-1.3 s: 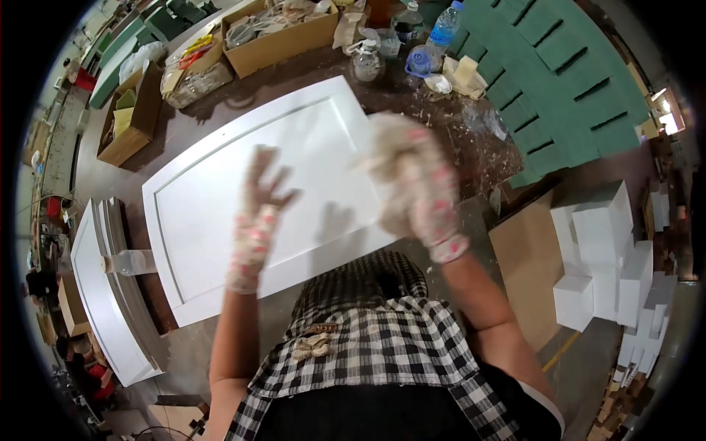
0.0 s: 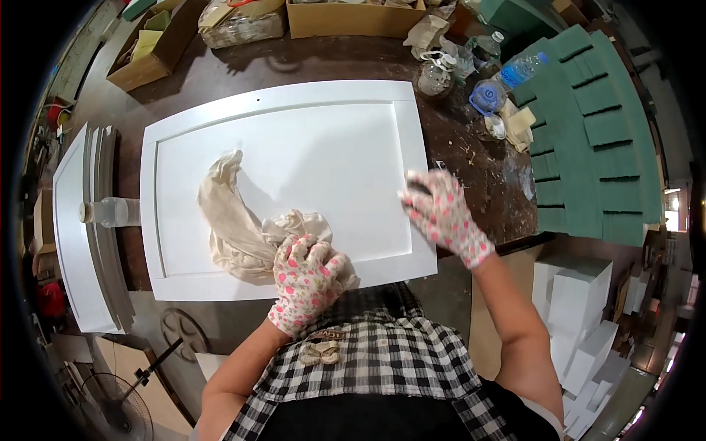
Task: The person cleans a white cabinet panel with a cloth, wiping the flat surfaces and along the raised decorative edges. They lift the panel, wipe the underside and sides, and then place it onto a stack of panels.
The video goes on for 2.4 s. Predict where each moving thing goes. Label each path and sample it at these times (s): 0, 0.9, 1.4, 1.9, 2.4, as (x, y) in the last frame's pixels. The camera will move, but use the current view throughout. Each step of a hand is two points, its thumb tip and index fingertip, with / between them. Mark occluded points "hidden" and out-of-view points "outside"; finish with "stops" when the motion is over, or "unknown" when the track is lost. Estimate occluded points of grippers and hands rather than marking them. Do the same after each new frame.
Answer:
beige cloth rag: (247, 229) (233, 231) (213, 228) (217, 228) (226, 218)
dark gray sanding pad: (419, 190) (393, 244) (340, 270) (388, 257) (363, 256)
left hand: (340, 277)/(339, 258) (317, 266)/(313, 259) (272, 257)/(280, 240) (281, 257)/(288, 237) (290, 254)/(299, 236)
right hand: (410, 213)/(404, 196) (391, 260)/(379, 242) (341, 281)/(334, 250) (380, 258)/(389, 232) (357, 260)/(363, 237)

